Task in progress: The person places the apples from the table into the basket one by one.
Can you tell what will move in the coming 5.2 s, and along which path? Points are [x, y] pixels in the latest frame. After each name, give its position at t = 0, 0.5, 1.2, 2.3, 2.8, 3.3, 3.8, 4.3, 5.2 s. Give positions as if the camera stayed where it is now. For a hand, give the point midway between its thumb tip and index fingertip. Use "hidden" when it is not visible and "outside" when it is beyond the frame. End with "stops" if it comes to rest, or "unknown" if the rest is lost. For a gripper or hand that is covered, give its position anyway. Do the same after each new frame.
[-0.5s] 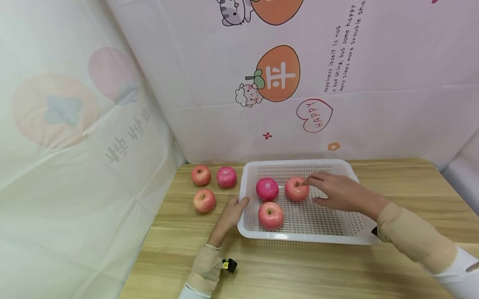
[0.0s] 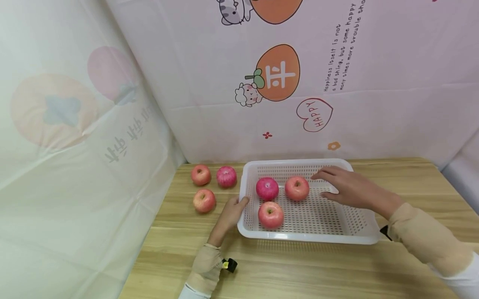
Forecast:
right hand: [321, 189] [332, 187] [345, 185] [358, 182] [357, 181] [357, 182] [359, 184] [361, 187] [361, 188]

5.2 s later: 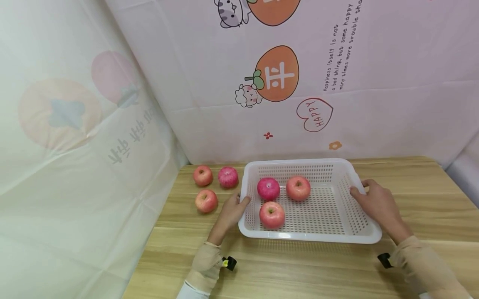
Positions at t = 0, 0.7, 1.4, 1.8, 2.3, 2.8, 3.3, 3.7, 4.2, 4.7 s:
left hand: [253, 196] [248, 188] [242, 178] [240, 174] stops

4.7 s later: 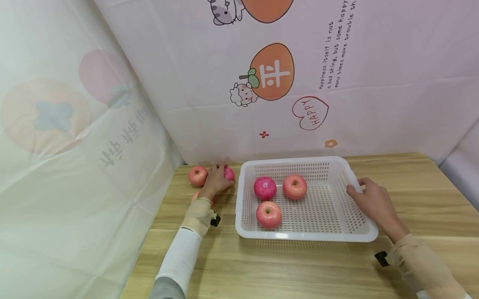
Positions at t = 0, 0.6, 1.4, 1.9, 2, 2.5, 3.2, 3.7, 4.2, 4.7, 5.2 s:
deep pink apple: [225, 177] [225, 177] [225, 176] [223, 174] [222, 174] [222, 173] [223, 172] [225, 172] [227, 170] [231, 170] [235, 170]
left hand: [234, 172] [234, 173] [234, 172] [232, 172] [232, 172] [233, 171] [234, 170] [234, 170] [238, 168] [241, 168] [245, 169]

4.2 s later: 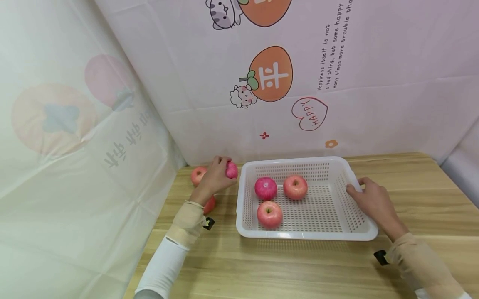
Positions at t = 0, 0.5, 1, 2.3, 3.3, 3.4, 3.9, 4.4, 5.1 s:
deep pink apple: [228, 171] [232, 171] [236, 171] [252, 176] [270, 184] [271, 184] [277, 187] [281, 190] [285, 193]
left hand: [238, 169] [242, 169] [246, 170] [262, 175] [280, 185] [280, 185] [286, 190] [290, 190] [295, 194]

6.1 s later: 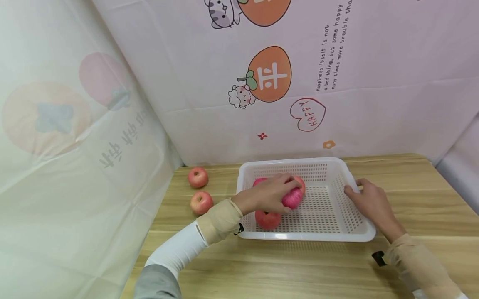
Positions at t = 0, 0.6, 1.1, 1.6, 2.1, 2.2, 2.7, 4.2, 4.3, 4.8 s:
deep pink apple: [291, 197] [296, 200] [298, 204] [300, 208] [301, 211] [301, 212] stops
left hand: [301, 199] [305, 202] [307, 207] [309, 211] [310, 215] [309, 215] [311, 218] [313, 211] [312, 208] [302, 196]

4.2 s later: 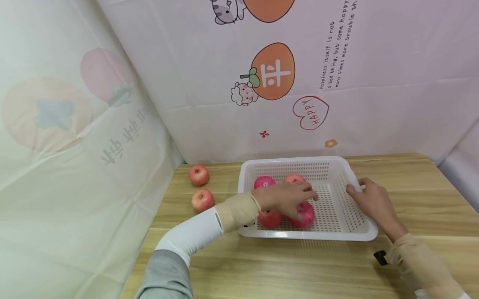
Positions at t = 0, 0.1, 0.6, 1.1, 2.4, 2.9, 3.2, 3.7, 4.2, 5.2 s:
left hand: [315, 210] [314, 207] [305, 195] [294, 186] [262, 164] [252, 159] [245, 158] [231, 157] [221, 157] [211, 159]

